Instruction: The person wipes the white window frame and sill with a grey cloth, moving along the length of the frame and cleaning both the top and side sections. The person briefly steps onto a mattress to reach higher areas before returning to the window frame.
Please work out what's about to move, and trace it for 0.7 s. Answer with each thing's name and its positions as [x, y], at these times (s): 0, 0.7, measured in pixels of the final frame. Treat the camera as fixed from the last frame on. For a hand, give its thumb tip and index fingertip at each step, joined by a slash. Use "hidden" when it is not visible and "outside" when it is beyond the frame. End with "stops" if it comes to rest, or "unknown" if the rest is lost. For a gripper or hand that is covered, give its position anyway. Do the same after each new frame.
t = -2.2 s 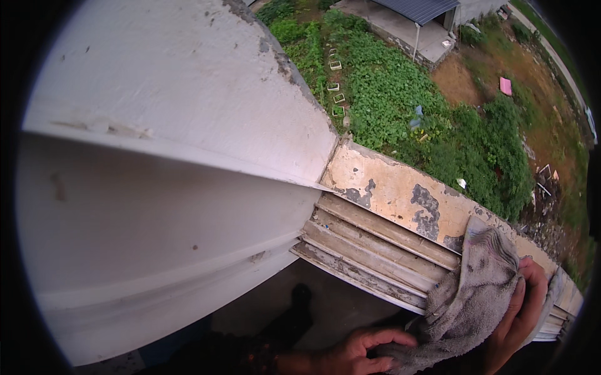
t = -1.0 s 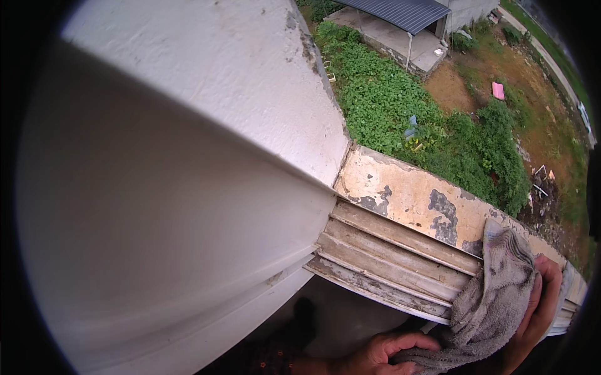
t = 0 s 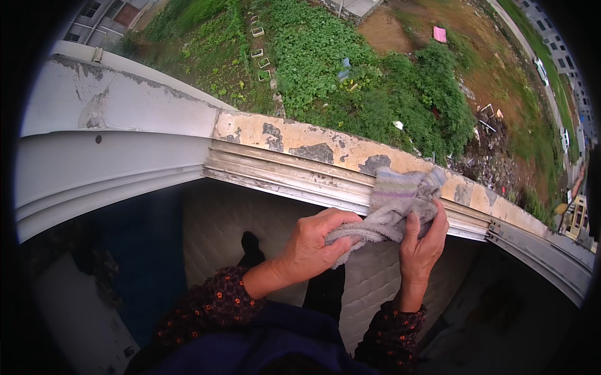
grey cloth: [394, 206] [397, 47]
left hand: [354, 243]/[360, 222] [322, 114]/[331, 58]
right hand: [421, 215]/[437, 205] [481, 58]/[462, 42]

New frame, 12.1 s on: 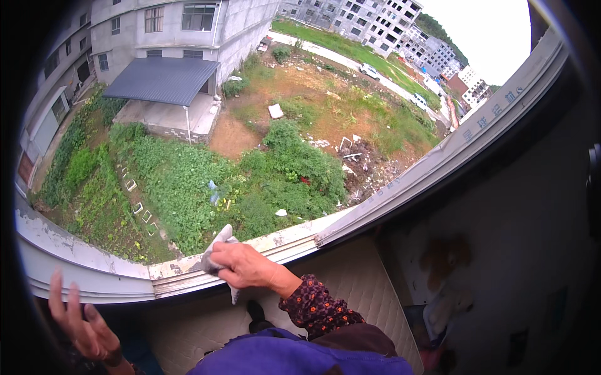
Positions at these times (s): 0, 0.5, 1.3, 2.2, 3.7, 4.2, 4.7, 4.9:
grey cloth: [216, 255] [228, 290] [125, 246] [197, 277] [203, 271] [161, 264] [204, 271] [186, 271]
left hand: [79, 308]/[70, 283] [244, 283]/[249, 273] [142, 239]/[139, 226] [236, 280]/[235, 268] [241, 292]/[238, 274] [163, 293]/[160, 290] [230, 297]/[234, 280] [192, 305]/[197, 290]
right hand: [223, 271]/[220, 265] [236, 269]/[231, 262] [282, 248]/[284, 240] stops

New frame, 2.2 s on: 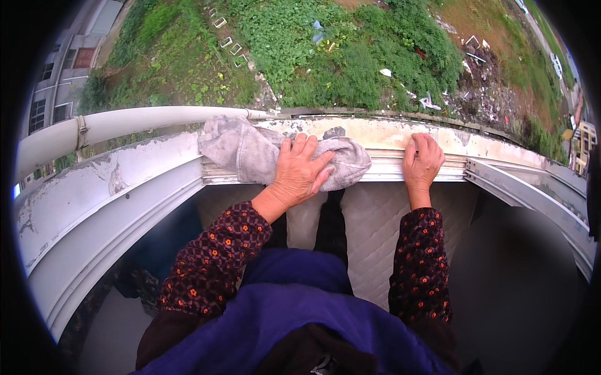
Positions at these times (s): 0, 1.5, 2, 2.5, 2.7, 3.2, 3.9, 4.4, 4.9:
grey cloth: [268, 155] [279, 147] [216, 129] [281, 147] [253, 142] [276, 149] [282, 131] [328, 129] [312, 125]
left hand: [327, 172]/[332, 153] [327, 190]/[333, 164] [212, 174]/[209, 167] [309, 192]/[324, 170] [251, 191]/[263, 172] [314, 191]/[330, 177] [339, 165]/[342, 153] [385, 157]/[384, 148] [347, 157]/[347, 147]

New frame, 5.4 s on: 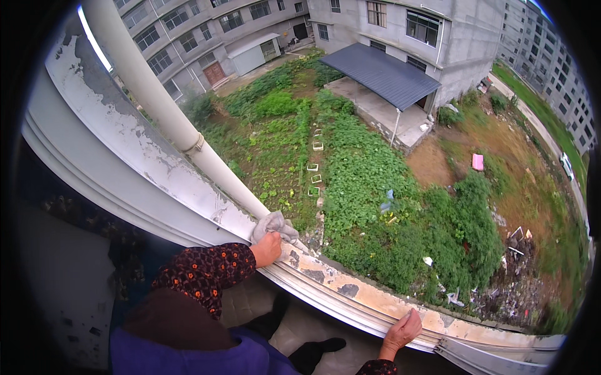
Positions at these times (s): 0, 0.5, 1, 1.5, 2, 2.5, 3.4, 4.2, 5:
grey cloth: [273, 228] [355, 284] [314, 251] [393, 312] [386, 300] [289, 243] [298, 243] [363, 326] [321, 284]
left hand: [273, 256]/[273, 252] [387, 320]/[398, 317] [288, 265]/[304, 265] [424, 344]/[439, 344] [384, 335]/[393, 334] [258, 256]/[260, 256] [263, 256]/[267, 258] [294, 331]/[303, 323] [164, 253]/[162, 237]
right hand: [407, 316]/[414, 310] [410, 318]/[426, 310] [410, 317]/[425, 309] outside/[350, 374] outside outside outside/[326, 374] [371, 321]/[379, 308] [283, 266]/[287, 265]

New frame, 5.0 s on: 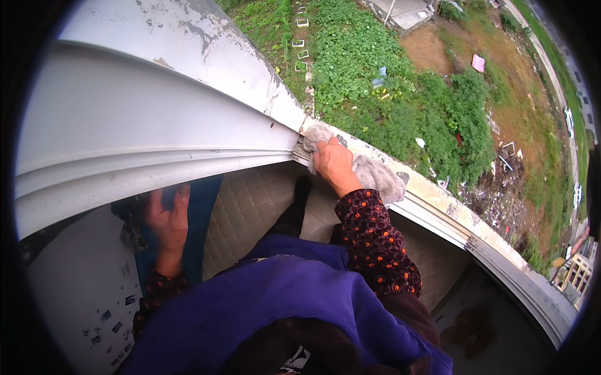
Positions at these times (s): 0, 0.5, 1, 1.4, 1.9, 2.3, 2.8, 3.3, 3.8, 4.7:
grey cloth: [364, 172] [361, 173] [365, 178] [356, 167] [328, 153] [366, 163] [363, 161] [365, 159] [361, 164] [362, 158]
left hand: [183, 190]/[172, 169] [188, 184]/[141, 155] [174, 190]/[131, 164] [171, 210]/[131, 170] [218, 196]/[171, 171] [210, 166]/[202, 163] [221, 165]/[219, 166] [225, 157]/[219, 159] stops
right hand: [319, 155]/[322, 154] [311, 151]/[314, 150] [362, 155]/[363, 142] [346, 154]/[351, 145] [323, 153]/[328, 147] [309, 133]/[317, 129] [308, 152]/[308, 148] [323, 137]/[323, 136] [303, 163]/[304, 159] [309, 155]/[303, 151]

